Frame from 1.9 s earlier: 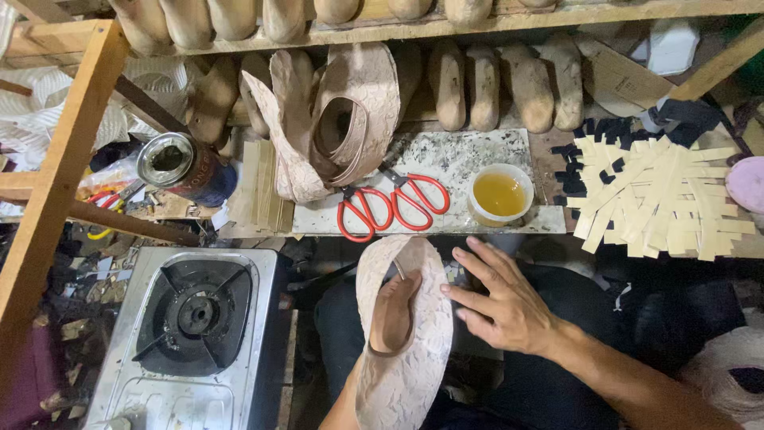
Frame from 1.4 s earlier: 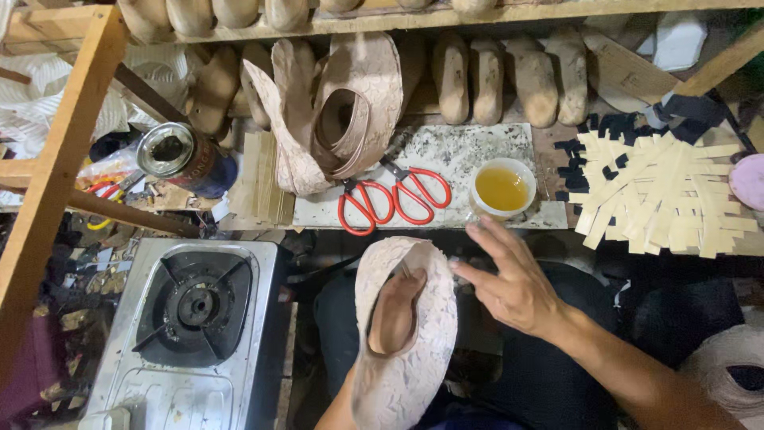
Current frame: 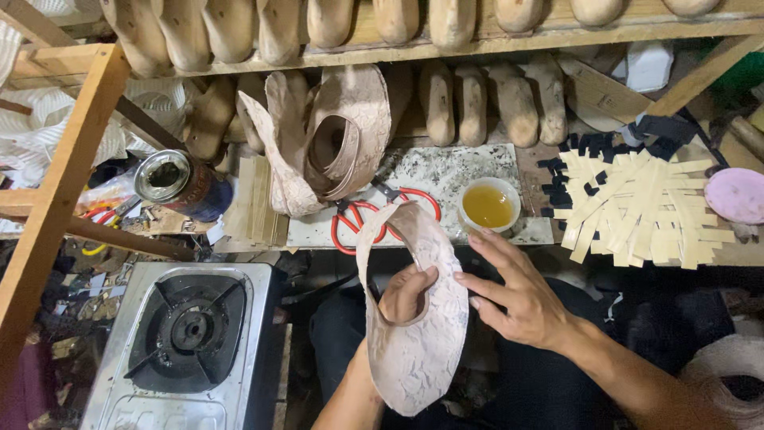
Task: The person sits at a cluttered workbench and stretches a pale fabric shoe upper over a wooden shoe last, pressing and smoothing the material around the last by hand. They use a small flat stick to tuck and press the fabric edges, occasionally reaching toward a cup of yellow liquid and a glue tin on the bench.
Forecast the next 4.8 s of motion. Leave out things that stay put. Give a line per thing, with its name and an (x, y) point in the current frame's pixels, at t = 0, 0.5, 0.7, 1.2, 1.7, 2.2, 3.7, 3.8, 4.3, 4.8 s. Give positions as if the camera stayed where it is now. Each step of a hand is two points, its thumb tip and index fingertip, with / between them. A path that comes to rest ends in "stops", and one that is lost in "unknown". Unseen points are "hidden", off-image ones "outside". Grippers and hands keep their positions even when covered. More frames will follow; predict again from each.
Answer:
pale pink lace shoe upper: (418, 313) (411, 314) (404, 309) (399, 318) (395, 316) (419, 358) (400, 361) (401, 359) (408, 364) (402, 349)
left hand: (430, 273)/(448, 274) (417, 275)/(434, 272) (413, 268)/(429, 265) (413, 281)/(430, 291) (417, 283)/(426, 300) (439, 326)/(455, 328) (415, 332)/(429, 338) (418, 331)/(431, 331) (425, 335)/(440, 335) (416, 318)/(434, 322)
right hand: (477, 300)/(460, 275) (476, 290)/(452, 276) (465, 295)/(454, 267) (466, 276)/(467, 252) (477, 246)/(487, 236) (471, 340)/(450, 324) (476, 282)/(484, 273) (476, 312)/(476, 304) (473, 348)/(455, 347) (458, 348)/(448, 307)

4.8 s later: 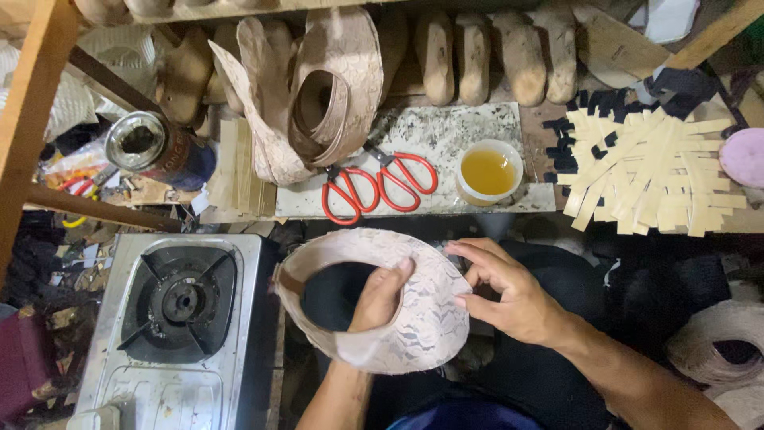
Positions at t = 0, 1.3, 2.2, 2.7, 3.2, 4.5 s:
pale pink lace shoe upper: (388, 305) (396, 332) (374, 323) (388, 323) (405, 322) (404, 308)
left hand: (406, 266)/(429, 271) (427, 298)/(449, 289) (386, 278)/(408, 265) (391, 268)/(399, 254) (415, 279)/(425, 256) (399, 270)/(402, 244)
right hand: (460, 303)/(448, 251) (476, 288)/(452, 285) (495, 250)/(482, 238) (477, 204)/(489, 182) (467, 256)/(446, 241) (464, 257)/(457, 240)

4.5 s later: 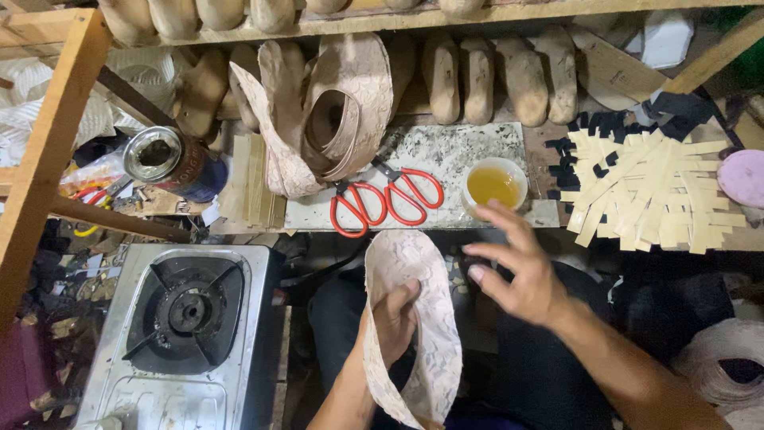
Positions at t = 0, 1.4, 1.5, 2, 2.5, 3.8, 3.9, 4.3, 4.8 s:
pale pink lace shoe upper: (415, 328) (429, 335) (428, 336) (423, 327) (417, 326) (429, 332) (426, 326) (417, 318) (403, 315)
left hand: (411, 288)/(413, 261) (431, 317)/(440, 273) (438, 316)/(458, 286) (422, 290)/(424, 271) (421, 286)/(425, 272) (443, 303)/(446, 278) (432, 297)/(433, 272) (420, 284)/(422, 268) (421, 296)/(431, 302)
right hand: (479, 275)/(472, 258) (485, 267)/(459, 255) (484, 265)/(462, 248) (464, 308)/(457, 249) (486, 224)/(498, 194) (483, 287)/(458, 278) (479, 289)/(455, 283) (476, 297)/(460, 281) (485, 224)/(496, 188)

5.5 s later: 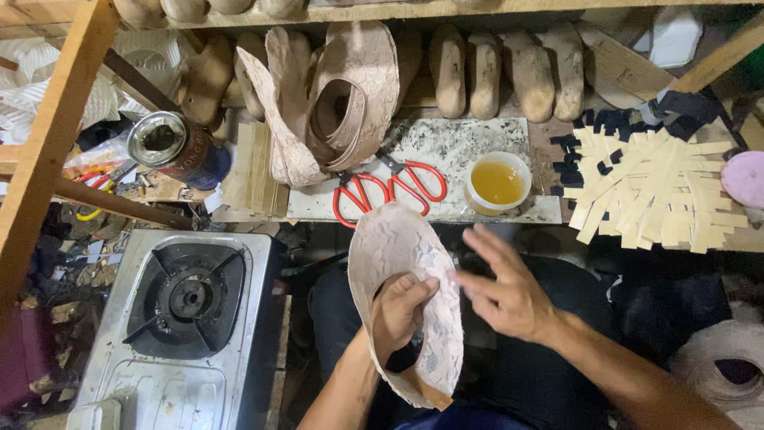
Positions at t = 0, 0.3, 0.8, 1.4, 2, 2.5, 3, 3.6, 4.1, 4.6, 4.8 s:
pale pink lace shoe upper: (408, 299) (405, 304) (408, 298) (408, 284) (403, 305) (396, 276) (393, 274) (356, 306) (387, 297) (412, 300) (386, 306)
left hand: (431, 282)/(436, 292) (430, 288)/(435, 299) (431, 273)/(431, 286) (443, 291)/(441, 302) (417, 282)/(417, 270) (433, 287)/(449, 279) (427, 281)/(444, 273) (418, 286)/(427, 290) (411, 278)/(424, 274) (430, 287)/(437, 264) (426, 281)/(440, 276)
right hand: (470, 293)/(448, 276) (477, 288)/(452, 277) (474, 289)/(455, 283) (471, 279)/(469, 233) (488, 223)/(501, 217) (472, 286)/(447, 269) (471, 289)/(451, 283) (474, 248)/(478, 219) (473, 236)/(485, 229) (467, 279)/(440, 266) (466, 305)/(444, 293)

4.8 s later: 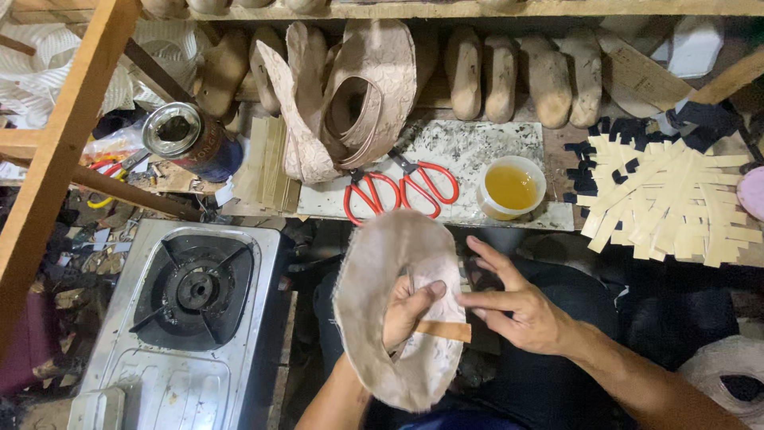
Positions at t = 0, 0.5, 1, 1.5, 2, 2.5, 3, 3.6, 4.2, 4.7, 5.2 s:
pale pink lace shoe upper: (399, 308) (430, 291) (443, 307) (401, 293) (414, 288) (552, 345) outside outside outside outside outside
left hand: (442, 284)/(456, 279) (438, 286)/(443, 269) (454, 285)/(465, 283) (445, 295)/(457, 295) (475, 300)/(487, 289) (480, 342)/(485, 323) (446, 349)/(452, 335) (450, 340)/(457, 328) (442, 339)/(443, 327) (453, 350)/(455, 338) (455, 349)/(457, 337)
right hand: (482, 311)/(460, 298) (486, 306)/(466, 303) (483, 315)/(460, 318) (498, 324)/(478, 318) (491, 359)/(516, 298) outside/(649, 412) outside outside outside outside outside

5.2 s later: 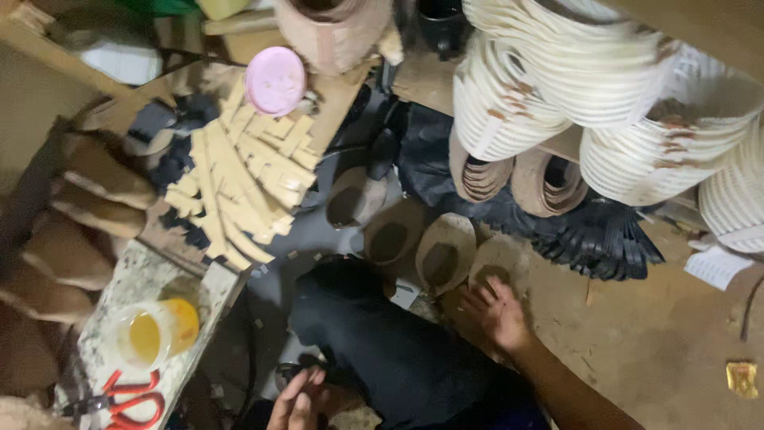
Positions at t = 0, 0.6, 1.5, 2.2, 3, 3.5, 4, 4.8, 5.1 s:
left hand: (302, 385)/(306, 366) outside outside outside outside outside outside outside outside
right hand: (498, 275)/(479, 272) (185, 393)/(154, 390) outside (139, 412)/(132, 414) (158, 427)/(155, 416) outside/(73, 409) (67, 405)/(64, 371) outside outside

